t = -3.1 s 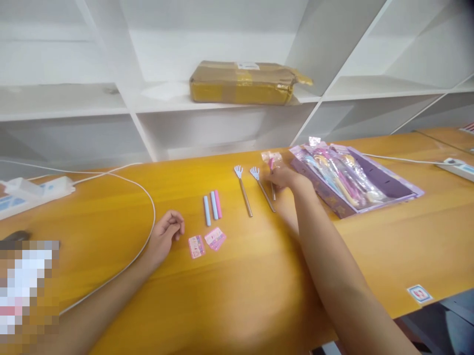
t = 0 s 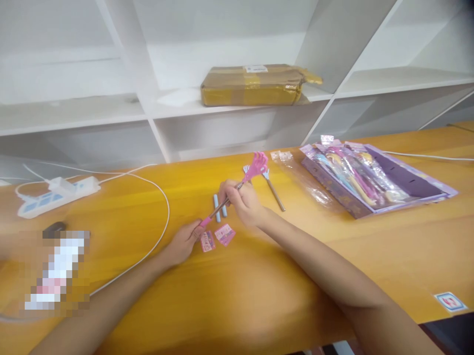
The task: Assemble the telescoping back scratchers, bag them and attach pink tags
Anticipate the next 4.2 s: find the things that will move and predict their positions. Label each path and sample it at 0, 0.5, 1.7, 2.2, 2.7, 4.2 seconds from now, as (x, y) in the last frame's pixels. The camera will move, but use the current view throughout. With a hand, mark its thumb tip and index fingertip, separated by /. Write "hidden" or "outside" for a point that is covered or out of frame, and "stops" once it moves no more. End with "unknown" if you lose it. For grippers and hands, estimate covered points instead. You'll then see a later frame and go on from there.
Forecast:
pink claw on telescoping metal rod: (240, 183) (244, 168) (266, 144) (254, 153) (247, 163) (224, 186)
pink handle grip: (204, 224) (178, 186) (173, 163) (168, 173) (168, 183) (176, 183)
left hand: (203, 224)/(200, 237) (176, 194)/(175, 199) (143, 169)/(148, 161) (156, 174)/(153, 174) (157, 174)/(157, 190) (166, 183)/(163, 188)
right hand: (227, 188)/(223, 204) (237, 175)/(225, 167) (302, 141)/(293, 143) (281, 150)/(277, 151) (269, 160)/(270, 160) (235, 189)/(242, 193)

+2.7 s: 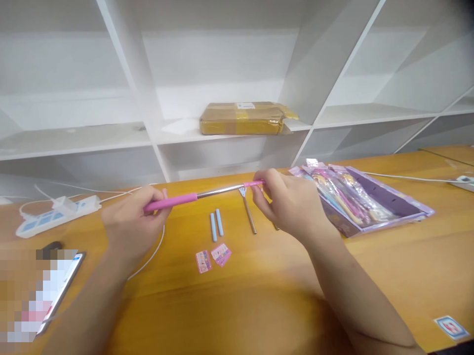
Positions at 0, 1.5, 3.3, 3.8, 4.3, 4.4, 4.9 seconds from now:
pink claw on telescoping metal rod: (238, 186) (220, 206) (229, 174) (252, 169) (250, 166) (250, 165) (247, 163)
pink handle grip: (170, 202) (178, 201) (151, 181) (151, 182) (152, 183) (148, 185) hidden
left hand: (162, 194)/(161, 209) (168, 202)/(165, 207) (145, 184)/(158, 184) unknown
right hand: (257, 184)/(258, 183) (230, 208)/(237, 212) (291, 163)/(285, 164) (338, 161)/(330, 154) unknown

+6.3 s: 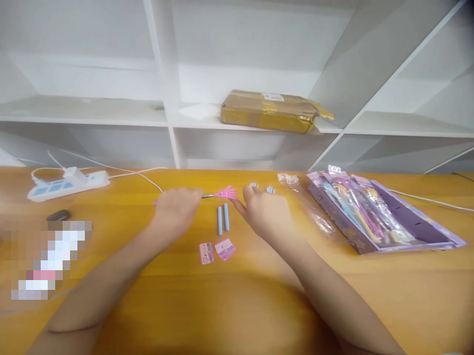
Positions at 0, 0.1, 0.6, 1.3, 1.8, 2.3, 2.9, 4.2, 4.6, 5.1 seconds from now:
pink claw on telescoping metal rod: (221, 194) (221, 194) (221, 199) (224, 196) (241, 157) (253, 164) (265, 156) (230, 190) (224, 194) (225, 196)
pink handle grip: (157, 202) hidden hidden hidden hidden hidden hidden (169, 210) (165, 201) (166, 202)
left hand: (184, 200)/(190, 204) (185, 200)/(191, 204) (196, 201)/(197, 209) (194, 198)/(196, 204) (123, 163)/(120, 170) (135, 167)/(134, 175) (137, 169)/(136, 178) (184, 198)/(191, 200) (186, 201)/(195, 202) (191, 201)/(197, 204)
right hand: (236, 198)/(248, 201) (235, 197)/(246, 195) (230, 202)/(225, 199) (237, 193)/(236, 199) (340, 155)/(337, 160) (348, 172)/(334, 164) (378, 160)/(366, 162) unknown

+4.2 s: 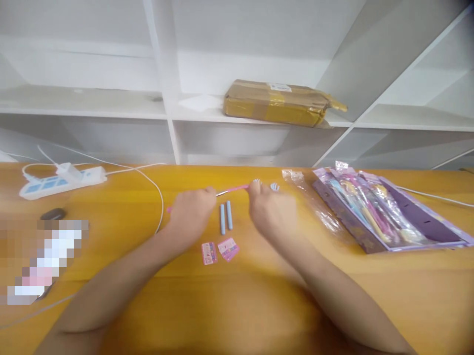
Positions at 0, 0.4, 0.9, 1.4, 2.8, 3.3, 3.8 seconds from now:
pink claw on telescoping metal rod: (234, 188) (228, 193) (228, 194) (228, 196) (250, 147) (257, 147) (241, 152)
pink handle grip: (169, 209) (164, 200) (165, 201) hidden hidden hidden hidden
left hand: (185, 197)/(192, 199) (186, 199)/(196, 201) (192, 200)/(198, 202) (196, 197)/(197, 202) (110, 147)/(105, 159) (131, 152)/(129, 160) (133, 155)/(131, 162)

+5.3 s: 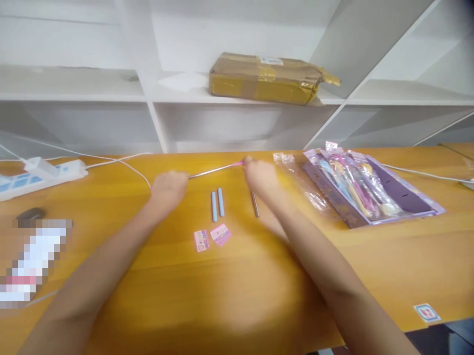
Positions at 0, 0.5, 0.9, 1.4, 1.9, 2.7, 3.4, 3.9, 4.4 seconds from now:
pink claw on telescoping metal rod: (220, 169) (207, 190) (184, 187) (194, 183) (194, 185) (222, 218) (277, 193) (219, 239) (220, 238)
pink handle grip: hidden hidden (177, 226) (183, 218) (181, 220) (210, 275) (266, 242) hidden hidden
clear plastic bag: (301, 182) (301, 182) (301, 182) (301, 182) (300, 179) (202, 242) (165, 207) (135, 196) (150, 188)
left hand: (176, 182)/(178, 185) (189, 198)/(190, 203) (186, 209)/(186, 211) (191, 203)/(192, 203) (192, 203)/(194, 205) (234, 271)/(227, 259) (218, 244)/(218, 238) (196, 215)/(195, 218) (204, 219)/(198, 224)
right hand: (255, 166)/(252, 165) (221, 192)/(220, 192) (262, 202)/(257, 199) (312, 186)/(313, 180) (313, 186)/(314, 181) (219, 252)/(225, 247) (273, 210)/(262, 224) (236, 250)/(227, 261) (232, 248)/(227, 254)

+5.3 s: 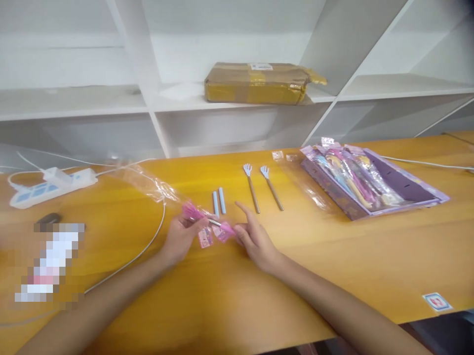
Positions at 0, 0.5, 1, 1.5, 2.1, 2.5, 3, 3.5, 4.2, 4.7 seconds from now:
pink claw on telescoping metal rod: (201, 217) (186, 209) (181, 203) (189, 200) (215, 195) (214, 195) (215, 196) (219, 196) (240, 223) (227, 267)
pink handle grip: (229, 230) (221, 232) (210, 230) (212, 229) (221, 235) (222, 232) (225, 236) (226, 240) (241, 274) (243, 325)
clear plastic bag: (163, 190) (182, 206) (188, 208) (196, 207) (215, 205) (214, 203) (216, 205) (220, 208) (237, 238) (230, 285)
left hand: (210, 221)/(210, 219) (205, 217)/(209, 220) (227, 240)/(229, 244) (224, 237)/(224, 243) (232, 261)/(228, 259) (227, 249)/(231, 261) (225, 249)/(226, 271) (225, 248)/(226, 269) (233, 281)/(229, 295) (218, 232)/(221, 221)
right hand: (233, 227)/(233, 204) (237, 246)/(236, 241) (226, 258)/(228, 230) (238, 251)/(228, 251) (227, 252)/(225, 247) (229, 246)/(235, 238) (229, 254)/(238, 259) (232, 253)/(234, 269) (237, 239)/(236, 247) (229, 301)/(231, 297)

